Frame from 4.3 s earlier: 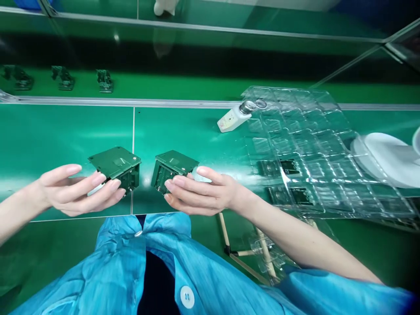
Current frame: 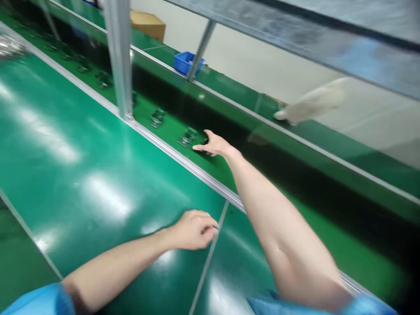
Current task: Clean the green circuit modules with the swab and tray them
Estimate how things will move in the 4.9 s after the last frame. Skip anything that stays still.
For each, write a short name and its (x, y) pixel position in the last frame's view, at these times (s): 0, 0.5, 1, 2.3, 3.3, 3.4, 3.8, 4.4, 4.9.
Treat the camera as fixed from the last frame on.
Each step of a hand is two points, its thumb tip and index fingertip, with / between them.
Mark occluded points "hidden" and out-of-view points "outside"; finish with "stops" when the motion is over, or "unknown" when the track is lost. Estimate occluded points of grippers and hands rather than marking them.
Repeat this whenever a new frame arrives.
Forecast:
green circuit module: (188, 137) (184, 187) (173, 307) outside outside (146, 312) outside outside outside
green circuit module: (207, 146) (205, 202) outside outside outside outside outside outside outside

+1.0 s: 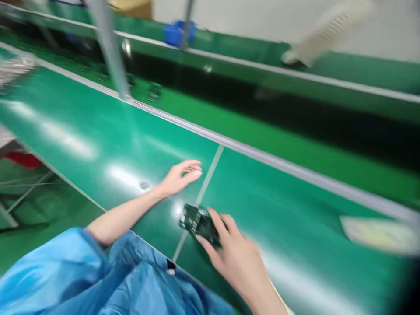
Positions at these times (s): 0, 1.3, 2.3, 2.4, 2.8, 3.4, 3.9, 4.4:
green circuit module: (191, 218) (218, 252) (179, 230) (172, 225) (176, 230) (183, 246) stops
green circuit module: (209, 227) (227, 266) (214, 251) (205, 251) (208, 253) (228, 266) (213, 272) (208, 270)
left hand: (202, 176)/(203, 168) (210, 261)/(228, 230) (166, 236)/(177, 203) (169, 234)/(176, 207) (169, 238)/(175, 202) (177, 264)/(188, 227) (177, 265)/(186, 226) (180, 269)/(185, 225)
right hand: (198, 228)/(202, 199) (203, 278)/(233, 252) (199, 257)/(215, 233) (190, 257)/(206, 231) (195, 257)/(211, 231) (209, 270)/(229, 248) (197, 279)/(217, 250) (194, 285)/(215, 256)

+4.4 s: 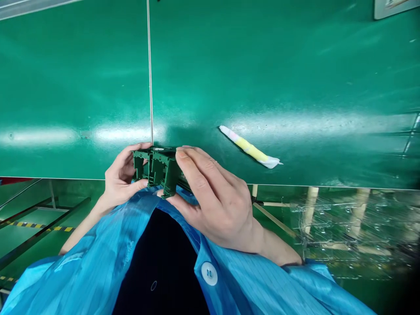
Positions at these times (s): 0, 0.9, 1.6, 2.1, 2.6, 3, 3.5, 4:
green circuit module: (144, 165) (153, 170) (152, 169) (145, 159) (145, 173) (144, 189) (148, 188) (150, 190)
green circuit module: (168, 171) (184, 169) (182, 171) (177, 155) stops
white and yellow swab: (249, 149) (249, 149) (249, 149) (249, 149) (264, 173) (189, 196) (186, 194) (183, 192)
left hand: (153, 183)/(142, 145) (155, 188)/(148, 151) (158, 189)/(145, 152) (155, 177)/(135, 144) unknown
right hand: (162, 189)/(164, 154) (172, 187)/(181, 146) (171, 186)/(178, 150) (179, 175)/(193, 130) (250, 176)/(248, 171) (187, 197)/(181, 191) (185, 196)/(180, 189) (186, 193)/(182, 187)

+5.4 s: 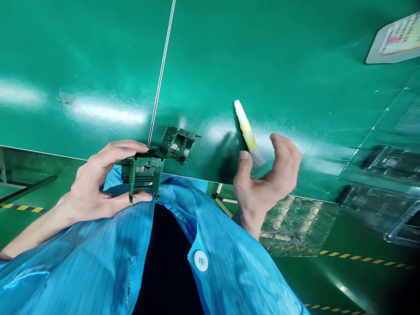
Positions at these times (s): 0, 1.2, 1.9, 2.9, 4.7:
green circuit module: (144, 174) (145, 169) (147, 166) (152, 174) (119, 89)
green circuit module: (178, 144) (177, 172) (178, 171) (186, 169) (245, 104)
left hand: (148, 196)/(140, 147) (149, 190)/(145, 144) (150, 188)/(146, 143) (158, 194)/(167, 145) unknown
right hand: (238, 153)/(261, 131) (166, 191)/(183, 148) (169, 188)/(184, 148) (173, 199)/(186, 146) (332, 74)/(254, 86)

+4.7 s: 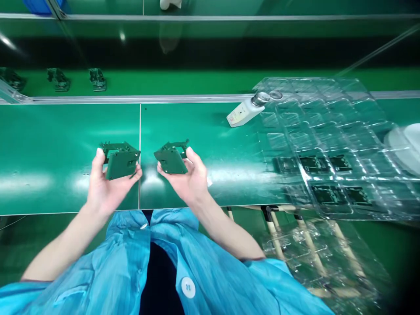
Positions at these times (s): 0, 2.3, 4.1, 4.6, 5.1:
green circuit module: (59, 80) hidden hidden (141, 165) (137, 181)
green circuit module: (97, 80) (97, 80) hidden hidden (160, 183)
left hand: (104, 149)/(125, 152) (147, 132)/(143, 130) unknown
right hand: (185, 148)/(174, 152) (372, 130)/(357, 135) unknown

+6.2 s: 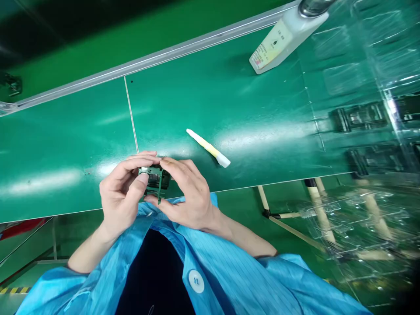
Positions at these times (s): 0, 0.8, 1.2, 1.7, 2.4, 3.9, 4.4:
green circuit module: hidden hidden hidden (139, 174) (135, 182) (135, 188) (134, 189)
green circuit module: (154, 181) (153, 185) (153, 188) (175, 168) (149, 183) (161, 182) (159, 184)
left hand: (146, 172)/(152, 163) (157, 178)/(157, 170) (158, 180)/(156, 171) (135, 191)/(126, 161) (141, 198)/(136, 169) (138, 208)/(125, 172) (140, 204)/(123, 174)
right hand: (147, 191)/(156, 160) (145, 195)/(155, 168) (152, 193)/(153, 170) (171, 177)/(176, 156) (149, 191)/(149, 169) (152, 201)/(159, 164) (153, 201)/(159, 170)

